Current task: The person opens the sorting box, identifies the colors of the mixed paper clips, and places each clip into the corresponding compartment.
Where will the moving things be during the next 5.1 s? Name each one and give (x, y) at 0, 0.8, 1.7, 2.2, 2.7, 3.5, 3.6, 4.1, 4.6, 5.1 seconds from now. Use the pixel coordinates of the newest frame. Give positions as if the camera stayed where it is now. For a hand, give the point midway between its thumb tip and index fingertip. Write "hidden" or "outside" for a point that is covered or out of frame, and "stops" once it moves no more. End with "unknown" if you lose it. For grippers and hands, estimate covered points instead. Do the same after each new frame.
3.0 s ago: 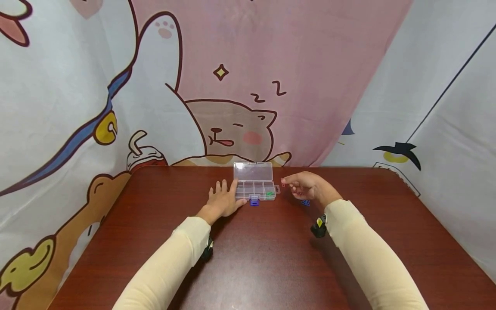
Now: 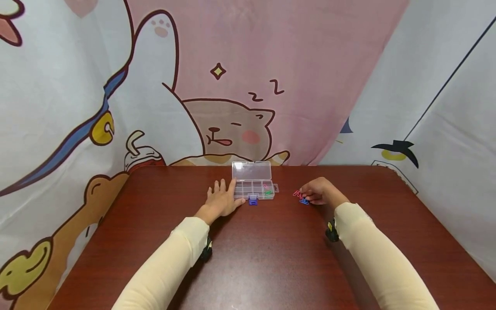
red paper clip: hidden (299, 192) (289, 177) (277, 178) (270, 179) hidden hidden hidden hidden hidden
right hand: (306, 192) (307, 194) (298, 181) (287, 182) (278, 180) (283, 179) (284, 179) (296, 181) (302, 186) (302, 191)

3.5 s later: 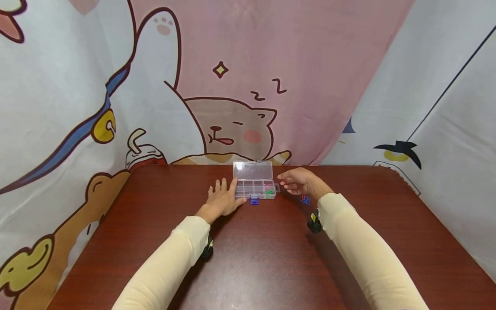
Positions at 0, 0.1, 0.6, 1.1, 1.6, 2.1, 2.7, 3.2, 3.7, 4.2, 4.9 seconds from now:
red paper clip: (295, 191) (295, 191) (295, 191) (295, 191) (295, 191) (294, 191) (295, 191) (284, 183) (275, 179) (272, 180) hidden
right hand: (284, 178) (285, 179) (297, 181) (304, 186) (303, 191) (303, 193) (303, 193) (294, 186) (281, 182) (279, 180) (283, 182)

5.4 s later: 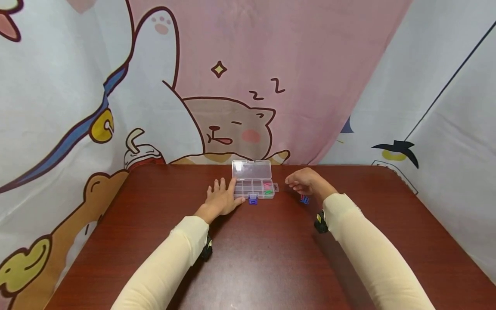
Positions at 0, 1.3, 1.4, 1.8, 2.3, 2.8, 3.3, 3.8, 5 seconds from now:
red paper clip: hidden hidden hidden hidden (298, 196) (299, 193) (297, 190) (283, 176) (272, 179)
right hand: (291, 182) (309, 198) (309, 197) (308, 197) (306, 196) (306, 194) (305, 192) (288, 179) (281, 177)

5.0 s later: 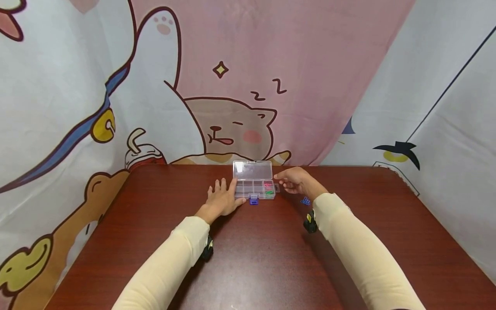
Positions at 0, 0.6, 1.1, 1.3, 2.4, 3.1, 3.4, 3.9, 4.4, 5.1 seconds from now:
blue paper clip: hidden hidden hidden hidden hidden (302, 199) (302, 199) (301, 190) (276, 183) (263, 185)
right hand: (282, 178) (290, 180) (304, 187) (307, 190) (311, 200) (310, 200) (310, 199) (310, 194) (283, 186) (269, 185)

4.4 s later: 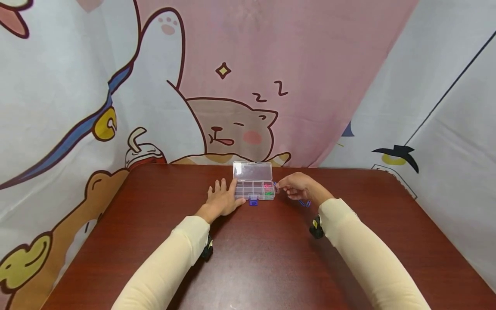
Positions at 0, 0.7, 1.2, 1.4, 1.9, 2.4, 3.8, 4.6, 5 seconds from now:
blue paper clip: (276, 184) (263, 185) hidden hidden hidden hidden hidden hidden hidden
blue paper clip: hidden hidden hidden hidden hidden (302, 202) (299, 201) (290, 195) (275, 191)
right hand: (283, 187) (269, 186) (272, 187) (276, 186) (292, 188) (308, 198) (309, 205) (296, 198) (281, 192)

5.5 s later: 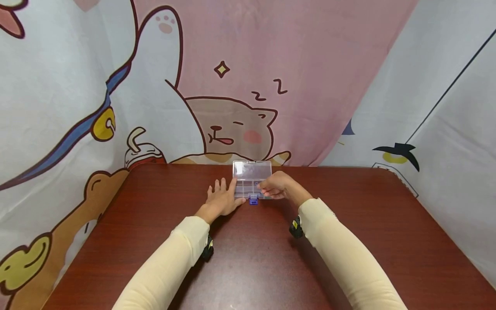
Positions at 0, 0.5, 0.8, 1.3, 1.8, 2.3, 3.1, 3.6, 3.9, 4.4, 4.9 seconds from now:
right hand: (264, 189) (266, 189) (266, 191) (268, 188) (282, 187) (305, 190) (313, 202) stops

